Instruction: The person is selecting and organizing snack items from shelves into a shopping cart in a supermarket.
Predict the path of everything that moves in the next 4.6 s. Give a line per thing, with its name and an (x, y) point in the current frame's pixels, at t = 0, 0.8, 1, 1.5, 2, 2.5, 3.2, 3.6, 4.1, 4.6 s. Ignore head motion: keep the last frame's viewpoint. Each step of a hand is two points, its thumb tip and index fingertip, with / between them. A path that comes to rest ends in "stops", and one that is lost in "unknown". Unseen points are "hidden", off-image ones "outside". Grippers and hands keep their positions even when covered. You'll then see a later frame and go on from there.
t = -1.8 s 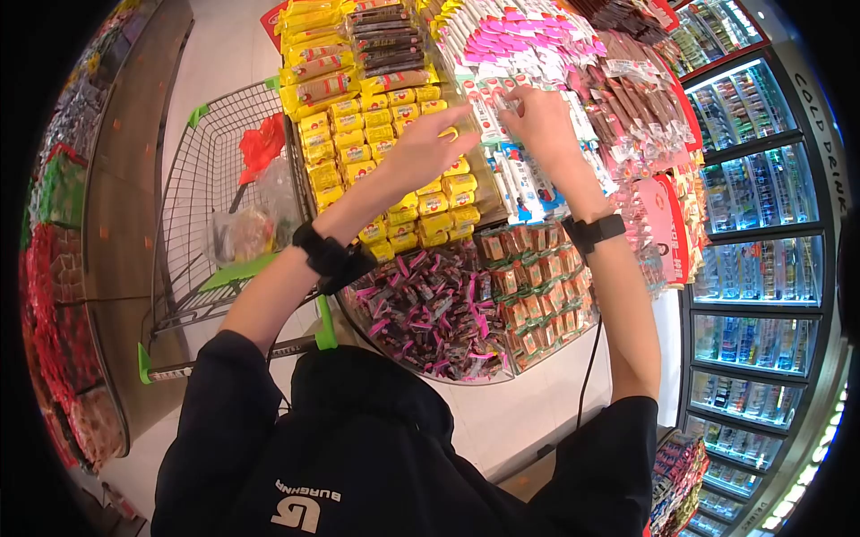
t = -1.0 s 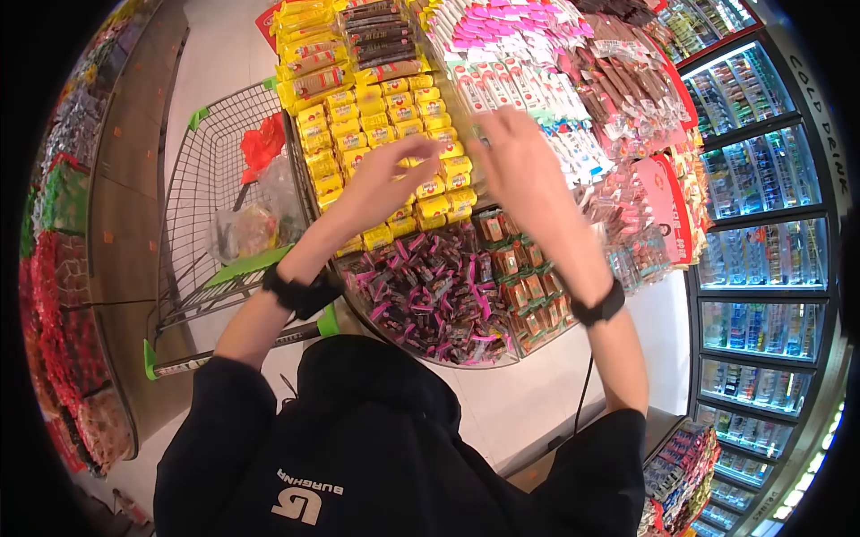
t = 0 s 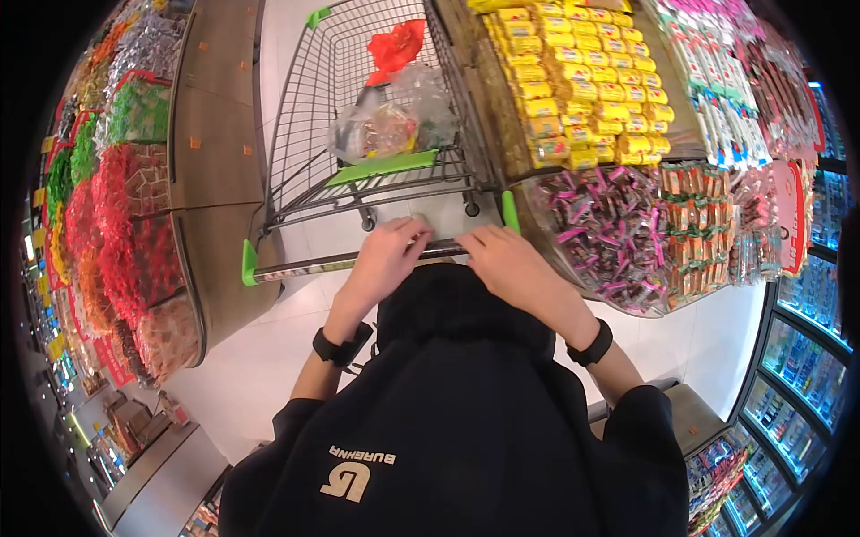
wire shopping cart with green trim: (376, 141) (363, 142) (355, 142) (355, 142) (355, 142) (355, 142) (355, 142) (383, 120) (379, 112) (361, 81)
clear pack of brown round slices: hidden hidden hidden hidden hidden (349, 119) (620, 229) (637, 224) (589, 125) (534, 84)
left hand: (426, 238)/(427, 234) (363, 139)/(370, 130) (366, 133)/(377, 118) (371, 146)/(373, 135) (372, 140)/(366, 132) (345, 123)/(352, 115) (580, 253)/(587, 220) (483, 258)/(486, 235) (463, 241)/(461, 219) (455, 191)/(453, 175)
right hand: (480, 261)/(468, 245) (352, 196)/(357, 177) (351, 175)/(350, 163) (371, 154)/(375, 156) (384, 140)/(381, 130) (365, 147)/(369, 137) (605, 237)/(611, 211) (645, 231)/(643, 208) (603, 127)/(604, 106) (575, 61)/(524, 29)

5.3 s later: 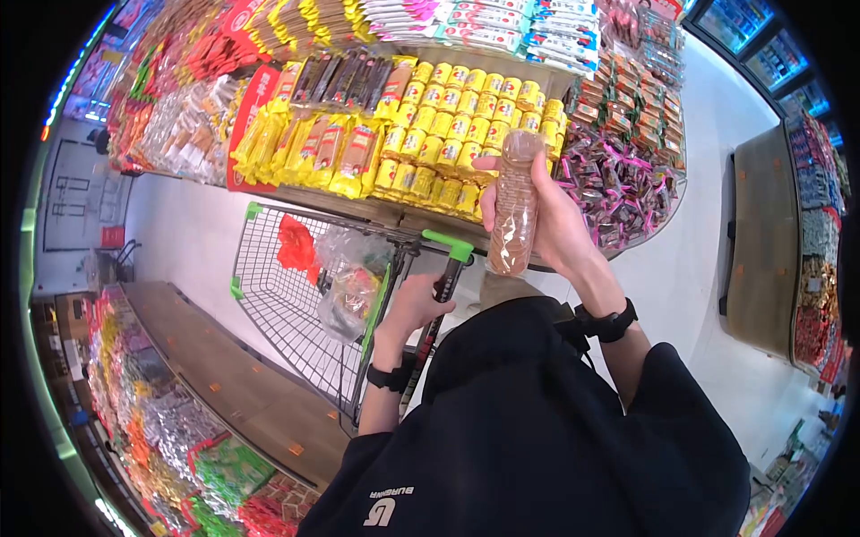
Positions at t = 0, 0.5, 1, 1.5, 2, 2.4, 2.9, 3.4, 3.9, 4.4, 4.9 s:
wire shopping cart with green trim: (336, 289) (317, 280) (311, 277) (297, 265) (278, 256) (263, 251) (244, 243) (236, 241) (198, 215) stops
clear pack of brown round slices: (515, 201) (508, 134) (513, 117) (460, 103) (382, 105) (337, 117) (301, 127) (291, 145) (307, 131) stops
left hand: (453, 305)/(440, 290) (419, 303)/(409, 284) (405, 298)/(395, 279) (381, 285)/(376, 266) (353, 272)/(357, 258) (338, 268)/(339, 253) (321, 261)/(315, 244) (311, 257)/(302, 243) (263, 127)/(261, 118) (288, 107)/(297, 80) (288, 106)/(288, 83)
right hand: (544, 150)/(473, 164) (540, 82)/(461, 102) (544, 73)/(469, 89) (497, 57)/(421, 80) (419, 53)/(355, 85) (364, 65)/(320, 97) (323, 81)/(296, 100) (278, 146)/(297, 130) (295, 126)/(314, 109) stops

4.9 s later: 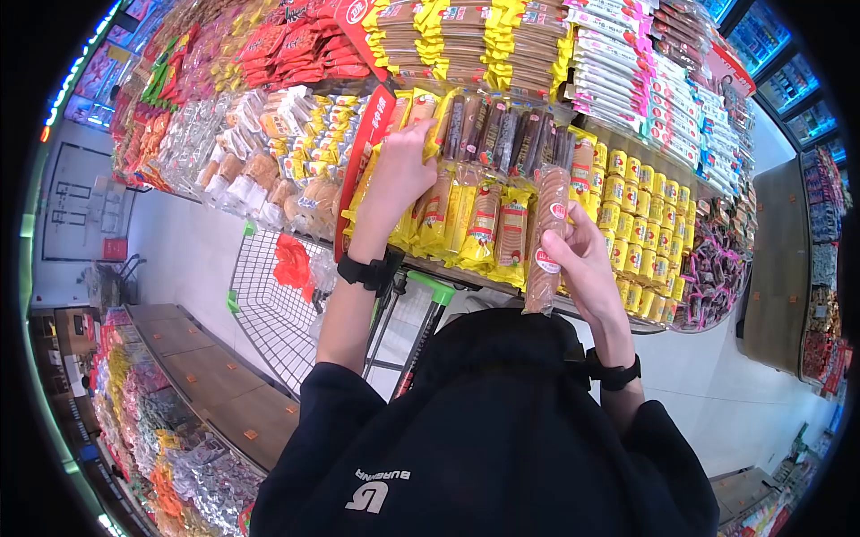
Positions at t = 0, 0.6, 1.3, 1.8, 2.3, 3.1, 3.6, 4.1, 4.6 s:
clear pack of brown round slices: (547, 239) (550, 249) (551, 243) (529, 225) (448, 192) (484, 223) (423, 164) (443, 135) (448, 133)
left hand: (432, 155)/(432, 123) (431, 145)/(417, 121) (442, 148)/(451, 138) (502, 259)/(500, 225) (402, 213)/(409, 195) (442, 241)/(445, 214) (417, 195)/(408, 177) (444, 155)/(426, 135) (454, 158)/(430, 132)
right hand: (540, 237)/(543, 202) (546, 246)/(550, 214) (549, 239)/(553, 216) (532, 229)/(536, 201) (577, 199)/(559, 181) (540, 214)/(535, 188) (505, 136)/(464, 131) (510, 142)/(479, 132) (514, 141)/(485, 126)

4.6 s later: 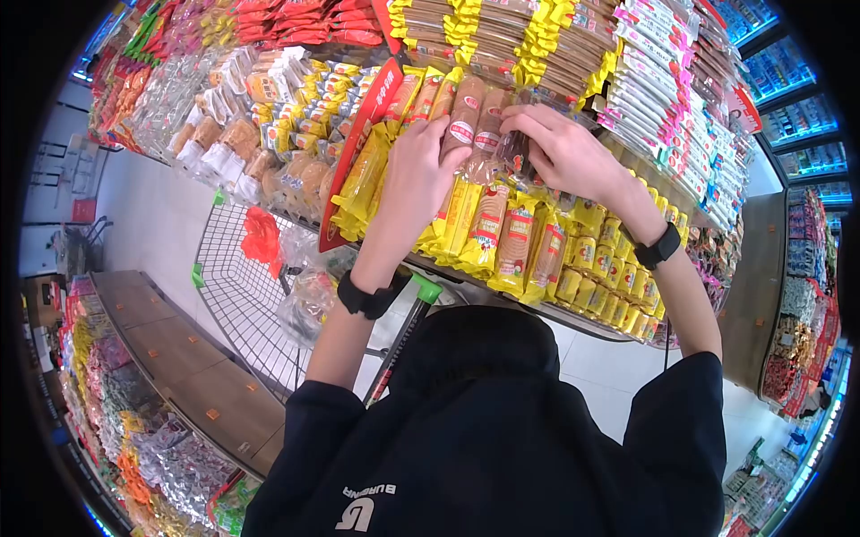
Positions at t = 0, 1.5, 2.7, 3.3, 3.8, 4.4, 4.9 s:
wire shopping cart with green trim: (289, 295) (289, 295) (305, 307) (340, 327) (382, 352) (408, 401) (438, 422)
left hand: (467, 152)/(445, 120) (405, 278)/(418, 271) (406, 372)/(386, 377) (427, 382)/(415, 383) (466, 398)/(451, 401) (509, 414)/(494, 412) (538, 422)/(525, 421)
right hand: (538, 147)/(512, 126) (534, 251)/(526, 244) (414, 337)/(404, 331) (447, 350)/(437, 344) (485, 372)/(473, 362) (524, 388)/(511, 380) (553, 393)/(542, 388)

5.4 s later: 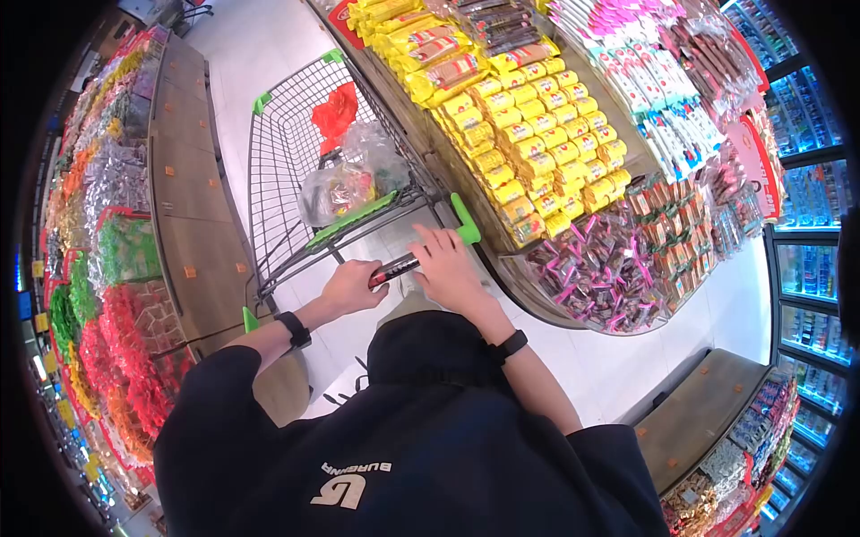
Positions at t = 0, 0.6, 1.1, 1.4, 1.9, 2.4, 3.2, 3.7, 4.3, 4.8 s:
wire shopping cart with green trim: (343, 188) (366, 243) (341, 262) (331, 265) (363, 247) stops
yellow snack pack with red label: hidden hidden hidden hidden hidden hidden (339, 258) (376, 289) (530, 295) (625, 282)
clear plastic bag of snacks: (337, 193) (337, 193) (337, 193) (337, 193) (369, 235) (378, 243) (366, 232) (358, 238) stops
left hand: (384, 287)/(374, 281) (418, 339)/(409, 331) (437, 364)/(438, 345) (356, 279)/(354, 277) (369, 252)/(371, 246) (381, 260)/(382, 245) (340, 266)/(333, 257) (367, 293)/(366, 279) (518, 287)/(523, 264) (618, 291)/(620, 262)
right hand: (418, 276)/(413, 248) (459, 326)/(448, 304) (456, 355)/(454, 323) (448, 342)/(439, 318) (379, 252)/(380, 250) (381, 254)/(387, 250) (358, 262)/(354, 248) (375, 297)/(376, 286) (540, 317)/(543, 295) (636, 299)/(639, 277)

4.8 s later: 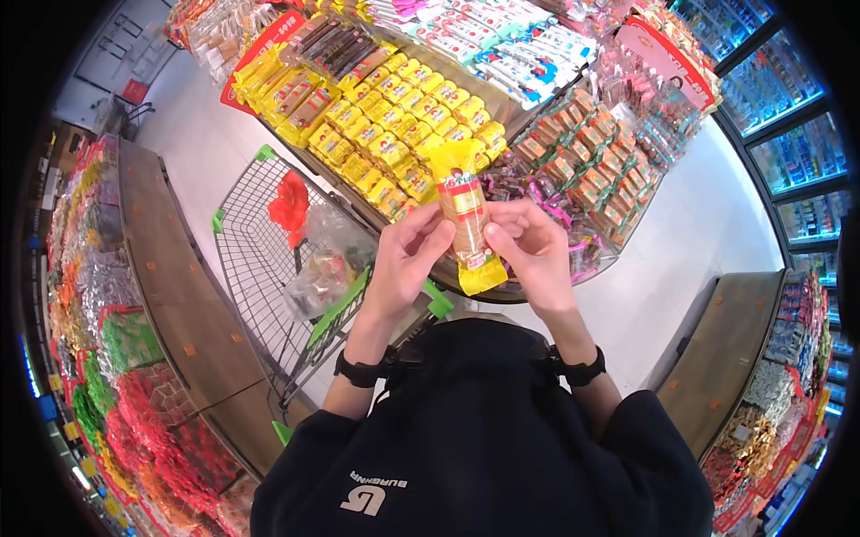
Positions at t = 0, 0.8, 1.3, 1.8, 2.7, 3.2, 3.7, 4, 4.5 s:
yellow snack pack with red label: (466, 217) (496, 198) (505, 201) (502, 202) (500, 210) stops
left hand: (453, 228)/(461, 201) (489, 209)/(483, 192) (504, 223)/(496, 194) (477, 203)/(477, 195) (473, 218)/(478, 209) unknown
right hand: (487, 229)/(483, 206) (511, 221)/(506, 197) (525, 223)/(518, 199) (533, 223)/(533, 194) (531, 221)/(544, 181) (526, 223)/(538, 181) (529, 222)/(537, 196) stops

